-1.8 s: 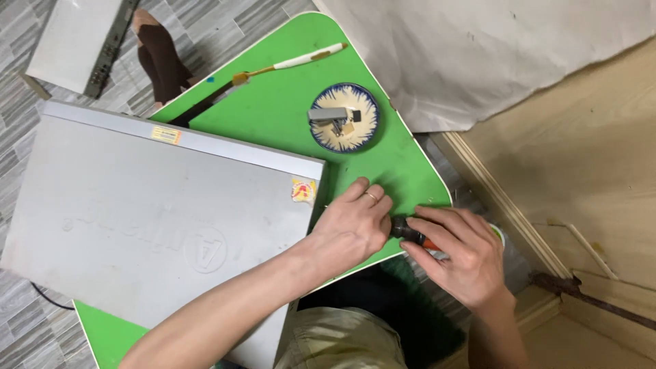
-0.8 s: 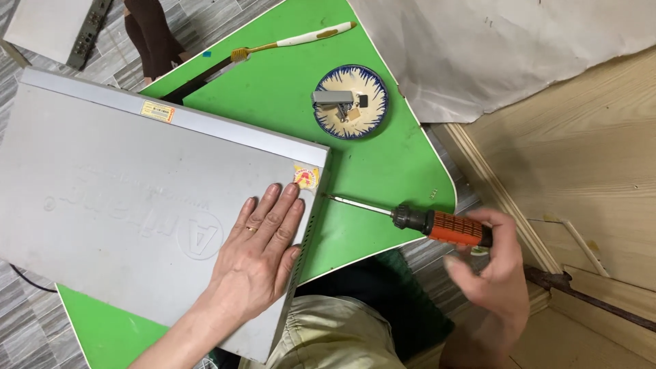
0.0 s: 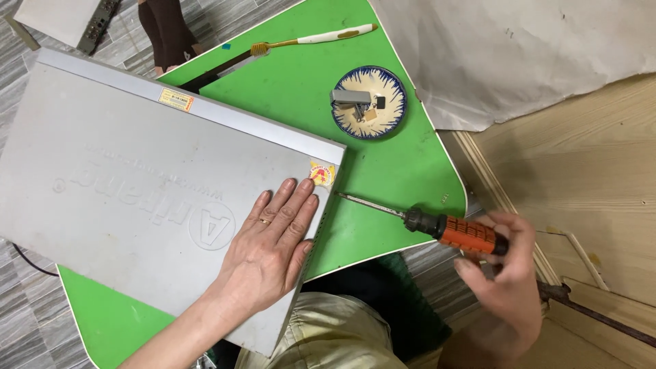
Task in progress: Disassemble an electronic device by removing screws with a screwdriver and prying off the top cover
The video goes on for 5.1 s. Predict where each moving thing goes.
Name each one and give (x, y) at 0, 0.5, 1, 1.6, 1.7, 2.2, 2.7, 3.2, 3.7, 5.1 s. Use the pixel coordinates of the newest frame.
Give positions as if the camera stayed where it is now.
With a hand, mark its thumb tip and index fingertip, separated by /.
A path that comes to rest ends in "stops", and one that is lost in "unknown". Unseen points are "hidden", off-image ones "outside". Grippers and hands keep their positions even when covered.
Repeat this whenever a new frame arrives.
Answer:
right hand: (460, 253)/(485, 214) (459, 255)/(461, 234) (465, 240)/(463, 230) (462, 257)/(476, 219) (473, 241)/(469, 222) (463, 250)/(467, 217) (455, 233)/(462, 207) (449, 251)/(455, 219) (451, 260)/(461, 226) (440, 263)/(445, 230)

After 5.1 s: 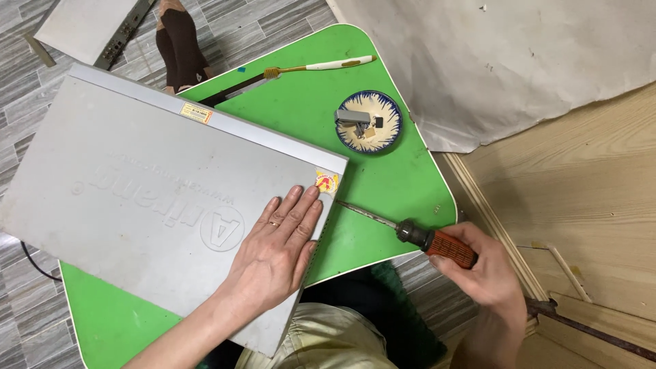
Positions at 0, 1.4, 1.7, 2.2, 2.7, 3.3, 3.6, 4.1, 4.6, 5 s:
orange and black screwdriver: (416, 236) (415, 238) (417, 236) (419, 232) (448, 246) (442, 245) (437, 247) (433, 248) (430, 251) (448, 242)
left hand: (316, 243)/(318, 200) (313, 244)/(316, 201) (313, 244)/(316, 200) (312, 244)/(316, 201) (323, 185)/(328, 166) (347, 115)/(347, 110) (355, 118)/(362, 114) (357, 113)/(363, 115) (361, 114)/(360, 120) (335, 177)/(338, 176)
right hand: (435, 268)/(439, 238) (440, 258)/(436, 235) (437, 267)/(443, 236) (451, 254)/(445, 234) (500, 255)/(485, 226) (485, 243)/(472, 217) (477, 247)/(465, 218) (470, 252)/(455, 225) (465, 255)/(448, 226) (498, 251)/(478, 219)

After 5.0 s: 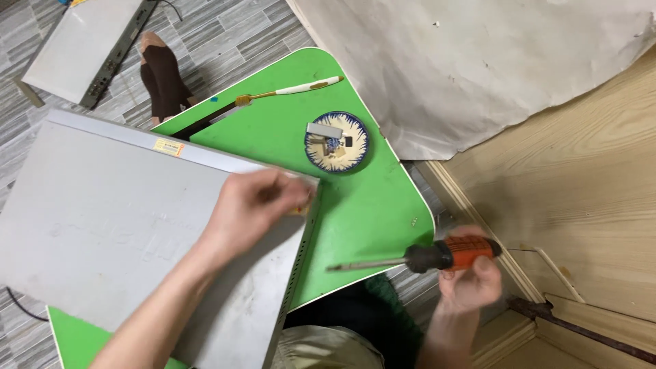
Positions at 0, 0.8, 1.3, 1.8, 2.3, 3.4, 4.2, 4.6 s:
orange and black screwdriver: (424, 257) (378, 284) (368, 286) (362, 300) (348, 322) (390, 303) (381, 326) (375, 330)
silver Arirang disc player: (160, 244) (160, 244) (160, 244) (160, 244) (160, 244) (163, 218) (170, 208) (165, 210)
small metal screw: hidden (259, 275) (252, 277) (240, 288) (250, 285) (308, 291) (296, 315) (291, 313)
left hand: (305, 200)/(308, 198) (251, 278)/(262, 268) (245, 280)/(254, 273) (233, 292)/(239, 287) (244, 290)/(250, 282) (265, 344)/(265, 348) (298, 330)/(266, 312) (290, 323)/(264, 315)
right hand: (474, 266)/(453, 233) (429, 306)/(423, 265) (413, 310)/(412, 270) (396, 332)/(396, 287) (359, 352)/(354, 310) (404, 335)/(398, 295) (393, 349)/(387, 324) (385, 353)/(386, 327)

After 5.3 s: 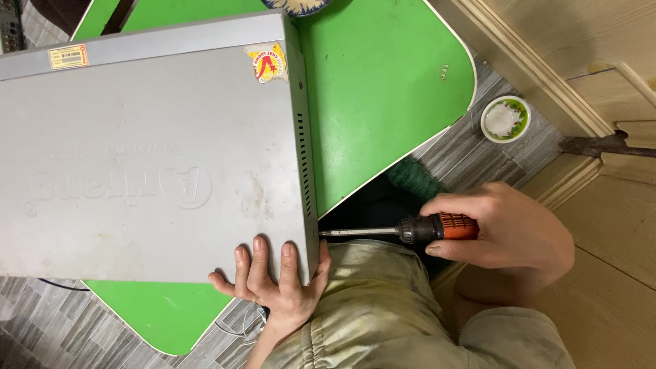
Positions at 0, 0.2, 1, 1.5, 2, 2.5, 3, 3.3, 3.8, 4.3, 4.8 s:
orange and black screwdriver: (416, 230) (418, 232) (420, 220) (422, 220) (421, 222) (421, 220) (420, 221) (419, 213) (422, 225) (423, 239) (421, 227)
silver Arirang disc player: (133, 159) (135, 159) (143, 154) (142, 157) (144, 157) (144, 155) (141, 153) (141, 153) (144, 156) (147, 153) (151, 152)
left hand: (325, 243)/(290, 243) (325, 244)/(290, 243) (327, 244)/(293, 240) (324, 243)/(293, 240) (323, 244)/(293, 239) (322, 243)/(293, 239) (323, 243)/(292, 238) (324, 242)/(292, 239) (314, 238)/(295, 241) (292, 235)/(295, 242) (286, 235)/(294, 242)
right hand: (434, 254)/(429, 222) (442, 262)/(428, 214) (461, 239)/(447, 200) (475, 218)/(452, 192) (476, 229)/(462, 203) (475, 223)/(467, 204) (468, 231)/(455, 212) (462, 235)/(455, 194) (466, 253)/(462, 200) (472, 271)/(459, 221) (469, 245)/(453, 211)

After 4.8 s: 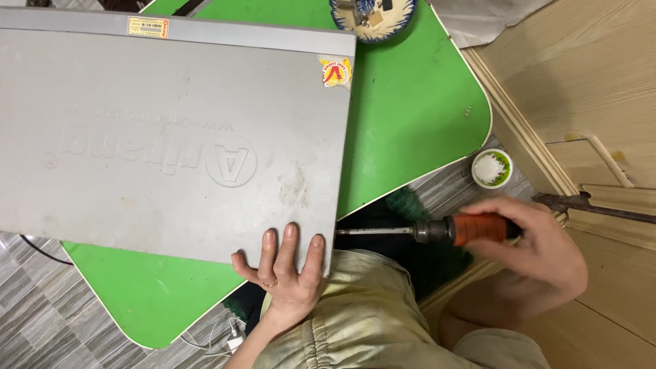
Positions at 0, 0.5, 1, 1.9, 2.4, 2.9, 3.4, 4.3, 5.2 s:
orange and black screwdriver: (433, 232) (431, 231) (430, 230) (432, 223) (427, 222) (435, 229) (433, 228) (442, 239) (442, 241)
silver Arirang disc player: (166, 135) (164, 136) (162, 137) (155, 138) (160, 145) (176, 147) (179, 146) (197, 141) (184, 146)
left hand: (303, 229)/(320, 232) (296, 230)/(320, 232) (303, 232)/(318, 233) (308, 232)/(313, 235) (303, 231)/(315, 236) (319, 242)/(319, 243) (316, 241)/(321, 243) (323, 237)/(324, 234) (329, 238)/(327, 237)
right hand: (474, 250)/(464, 219) (469, 249)/(455, 217) (466, 250)/(454, 212) (475, 238)/(460, 197) (462, 249)/(450, 201) (474, 254)/(463, 202) (475, 244)/(459, 212) (487, 264)/(470, 222) (483, 266)/(466, 224)

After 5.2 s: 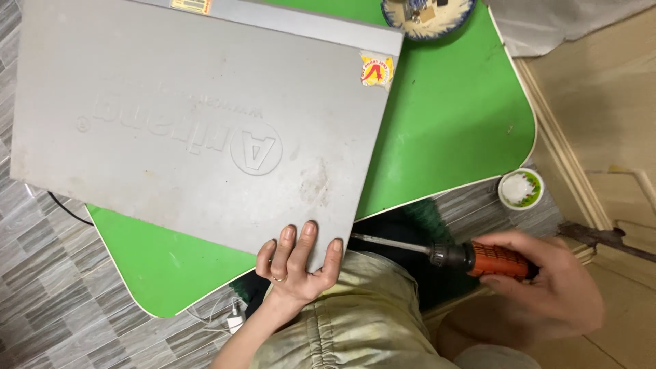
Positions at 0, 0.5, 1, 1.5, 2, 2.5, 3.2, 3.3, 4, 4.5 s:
orange and black screwdriver: (449, 255) (450, 249) (448, 251) (452, 249) (453, 252) (451, 243) (453, 240) (455, 240) (456, 249) (447, 251)
silver Arirang disc player: (201, 119) (191, 120) (190, 118) (193, 114) (196, 114) (190, 125) (186, 119) (185, 118) (189, 117) (189, 114)
right hand: (488, 288)/(478, 242) (489, 276)/(481, 235) (481, 284)/(473, 243) (493, 281)/(484, 237) (492, 281)/(488, 241) (487, 271)/(483, 226) (495, 278)/(490, 223) (497, 268)/(497, 221) (494, 286)/(490, 239) (485, 266)/(472, 260)

